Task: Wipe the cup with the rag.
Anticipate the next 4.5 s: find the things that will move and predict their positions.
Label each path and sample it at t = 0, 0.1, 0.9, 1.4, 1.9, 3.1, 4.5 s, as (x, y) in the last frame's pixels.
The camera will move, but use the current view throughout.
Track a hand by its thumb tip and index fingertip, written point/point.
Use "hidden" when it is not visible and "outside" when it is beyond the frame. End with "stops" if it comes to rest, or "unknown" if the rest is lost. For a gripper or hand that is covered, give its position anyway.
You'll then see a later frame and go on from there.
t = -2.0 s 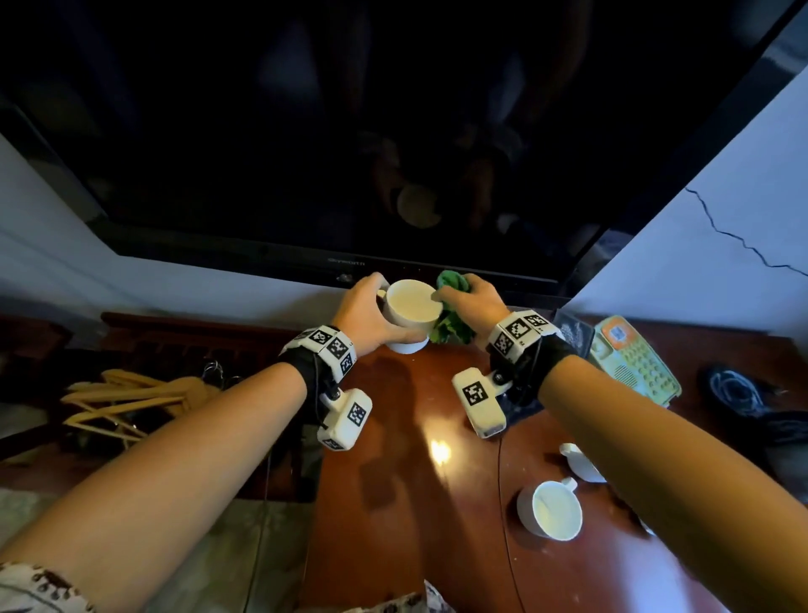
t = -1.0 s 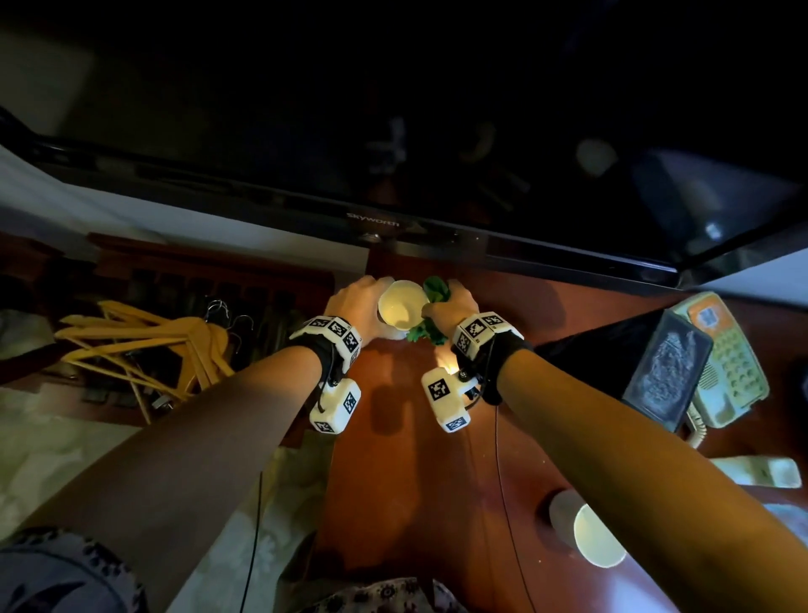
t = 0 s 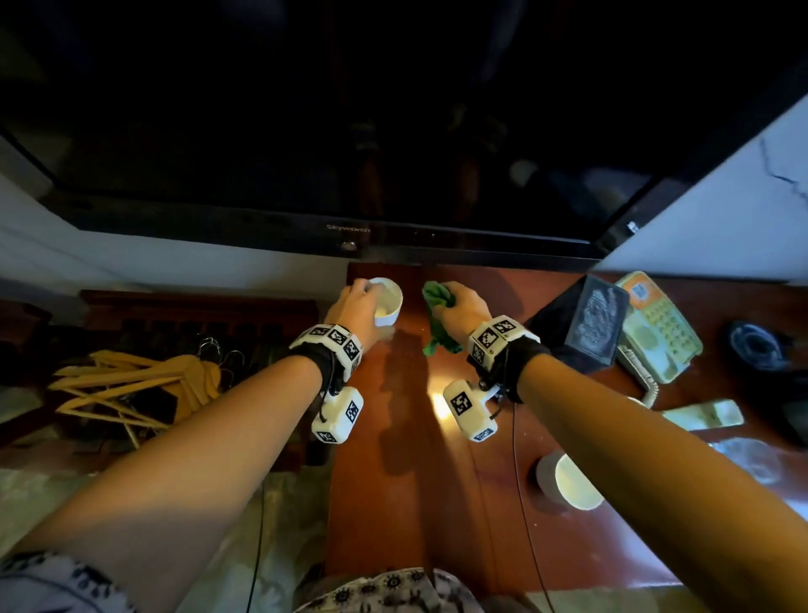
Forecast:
white mug with blue marks: (571, 480) (571, 480) (571, 480) (580, 481) (558, 463) (543, 427) (535, 357)
green rag: (439, 313) (453, 323) (635, 465) (658, 498) (609, 468) (589, 422) (568, 383)
left hand: (390, 330)/(379, 289) (410, 338)/(403, 296) (581, 486)/(567, 440) (601, 511)/(571, 461) (566, 483)/(547, 431) (549, 464)/(538, 400) (552, 405)/(534, 312)
right hand: (436, 308)/(435, 288) (452, 319)/(451, 294) (640, 469)/(632, 452) (659, 498)/(644, 460) (613, 475)/(597, 435) (590, 419)/(594, 406) (576, 376)/(560, 348)

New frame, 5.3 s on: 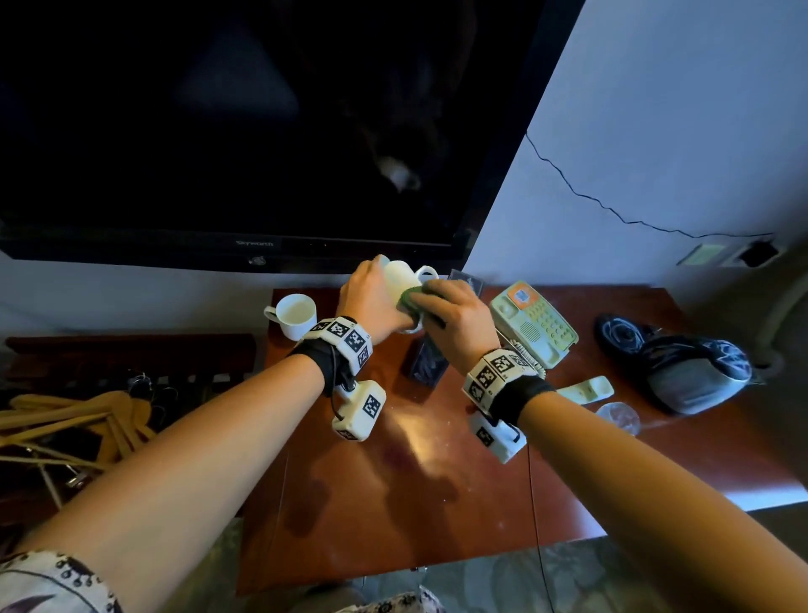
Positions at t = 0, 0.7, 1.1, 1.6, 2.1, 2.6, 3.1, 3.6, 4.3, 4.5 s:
white mug with blue marks: (403, 288) (394, 282) (389, 285) (380, 284) (384, 281) (387, 280) (399, 285) (403, 264) (409, 259) (400, 257)
green rag: (413, 302) (428, 301) (426, 281) (401, 289) (402, 262) (405, 270) (418, 273) (448, 283) (448, 292) (446, 284)
left hand: (416, 319)/(388, 268) (411, 309)/(375, 264) (399, 318)/(378, 261) (396, 320)/(375, 261) (400, 313)/(377, 236) (403, 308)/(387, 243) (416, 320)/(399, 248) (414, 299)/(395, 229) (421, 296)/(389, 224) (416, 290)/(381, 226)
right hand: (423, 312)/(410, 296) (435, 290)/(428, 272) (428, 276)/(426, 254) (401, 280)/(388, 264) (404, 261)/(395, 233) (407, 263)/(395, 245) (422, 260)/(412, 245) (450, 278)/(448, 261) (438, 276)/(435, 280) (443, 264)/(441, 256)

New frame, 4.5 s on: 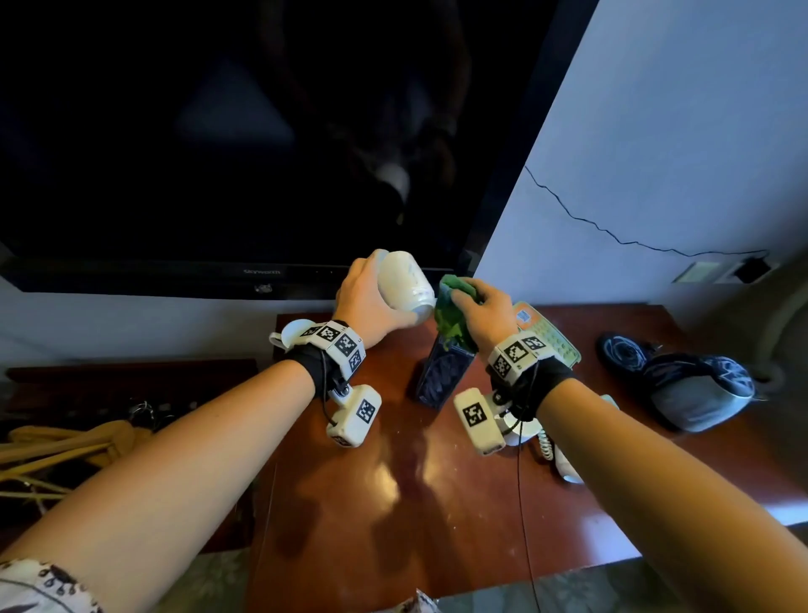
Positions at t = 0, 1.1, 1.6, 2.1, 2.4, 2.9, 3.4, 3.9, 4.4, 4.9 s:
white mug with blue marks: (407, 284) (417, 278) (415, 277) (422, 282) (426, 290) (427, 285) (444, 277) (424, 263) (423, 268) (424, 271)
green rag: (452, 310) (448, 320) (438, 305) (450, 271) (447, 268) (452, 278) (467, 324) (461, 276) (457, 282) (447, 276)
left hand: (422, 316)/(387, 255) (429, 314)/(396, 248) (426, 314)/(400, 252) (431, 322)/(417, 253) (435, 327)/(420, 253) (441, 324)/(423, 255) (445, 317)/(440, 235) (441, 304)/(404, 228) (440, 309)/(413, 231) (435, 310)/(415, 243)
right hand: (448, 290)/(446, 282) (453, 300)/(449, 282) (440, 300)/(434, 283) (452, 262)/(439, 245) (454, 264)/(441, 247) (449, 277)/(436, 262) (454, 297)/(447, 288) (459, 267)/(452, 249) (457, 271)/(451, 252) (450, 275)/(439, 258)

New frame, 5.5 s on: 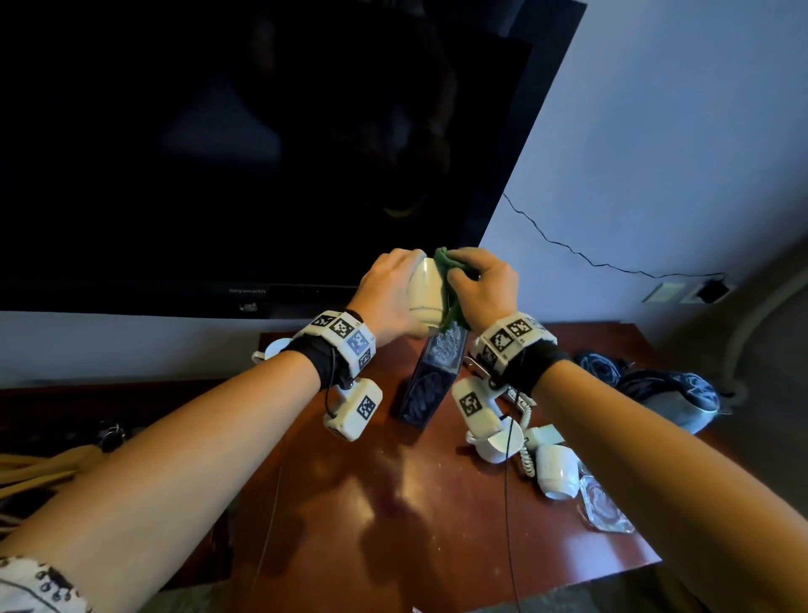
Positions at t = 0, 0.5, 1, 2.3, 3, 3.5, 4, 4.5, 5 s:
white mug with blue marks: (425, 292) (425, 292) (429, 292) (445, 305) (451, 309) (475, 321) (468, 328) (469, 324) (473, 330)
green rag: (448, 284) (448, 280) (447, 278) (466, 346) (482, 334) (505, 321) (500, 315) (498, 322) (498, 343)
left hand: (436, 333)/(420, 260) (432, 335)/(421, 266) (440, 327)/(428, 267) (459, 343)/(427, 270) (468, 344)/(436, 280) (487, 364)/(464, 283) (477, 373)/(454, 288) (486, 366)/(448, 283) (483, 370)/(451, 289)
right hand: (453, 272)/(445, 254) (452, 268)/(443, 251) (452, 280)/(441, 264) (464, 325)/(460, 312) (488, 338)/(479, 318) (508, 308)/(503, 288) (504, 301)/(493, 283) (500, 310)/(494, 288) (500, 323)/(494, 303)

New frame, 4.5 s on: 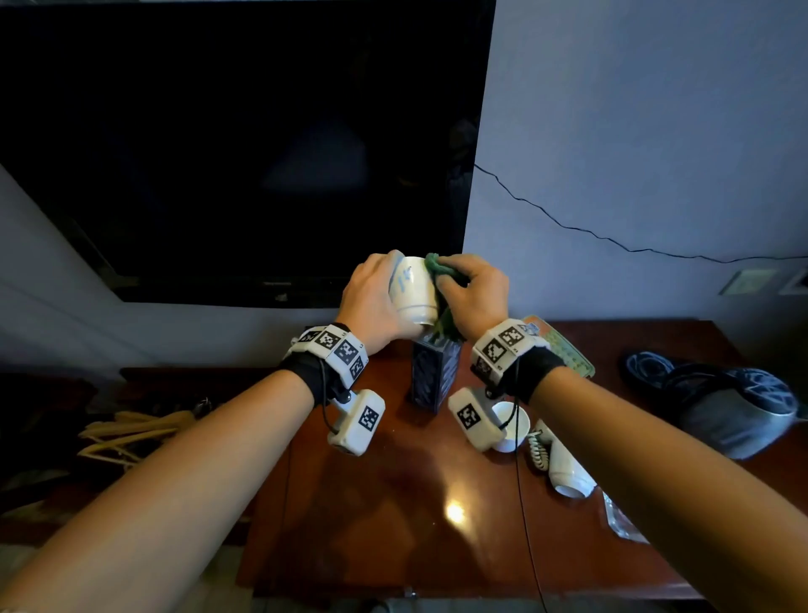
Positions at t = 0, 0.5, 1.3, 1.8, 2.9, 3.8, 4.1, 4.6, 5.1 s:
white mug with blue marks: (414, 292) (420, 298) (414, 292) (389, 286) (330, 288) (317, 287) (312, 277) (317, 260) (338, 273)
green rag: (442, 291) (451, 312) (441, 285) (431, 281) (355, 280) (326, 274) (352, 282) (359, 283) (361, 272)
left hand: (427, 329)/(397, 258) (429, 334)/(400, 263) (425, 329)/(401, 252) (396, 315)/(378, 256) (336, 314)/(325, 251) (321, 308)/(315, 259) (316, 302)/(311, 247) (326, 288)/(304, 241) (349, 294)/(333, 244)
right hand: (443, 279)/(437, 260) (450, 294)/(447, 276) (438, 268)/(432, 254) (427, 269)/(429, 253) (356, 272)/(348, 255) (315, 271)/(317, 259) (354, 266)/(349, 253) (356, 262)/(352, 252) (352, 254)/(356, 243)

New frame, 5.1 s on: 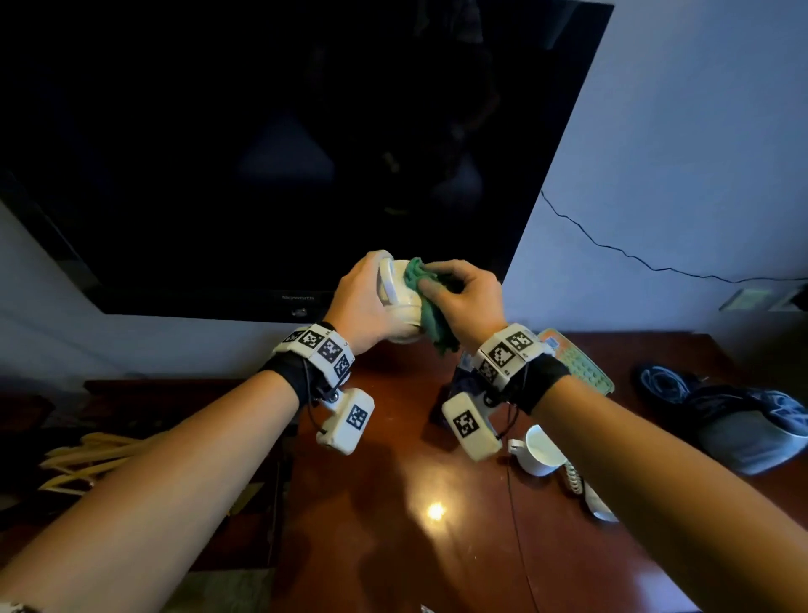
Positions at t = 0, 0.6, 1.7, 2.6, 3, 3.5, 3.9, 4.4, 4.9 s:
white mug with blue marks: (400, 300) (433, 310) (439, 335) (438, 330) (443, 331) (466, 320) (436, 309) (427, 320) (390, 310)
green rag: (431, 301) (466, 314) (469, 331) (473, 349) (472, 338) (471, 373) (464, 342) (453, 331) (424, 328)
left hand: (414, 325)/(394, 267) (443, 346)/(425, 271) (461, 372)/(433, 292) (452, 365)/(426, 289) (456, 370)/(433, 292) (484, 359)/(452, 281) (445, 345)/(416, 277) (434, 357)/(408, 286) (401, 349)/(375, 278)
right hand: (422, 281)/(425, 268) (458, 283)/(460, 279) (459, 294)/(451, 282) (465, 313)/(459, 303) (465, 298)/(460, 289) (460, 333)/(456, 339) (464, 311)/(460, 301) (442, 314)/(435, 309) (417, 273)/(367, 307)

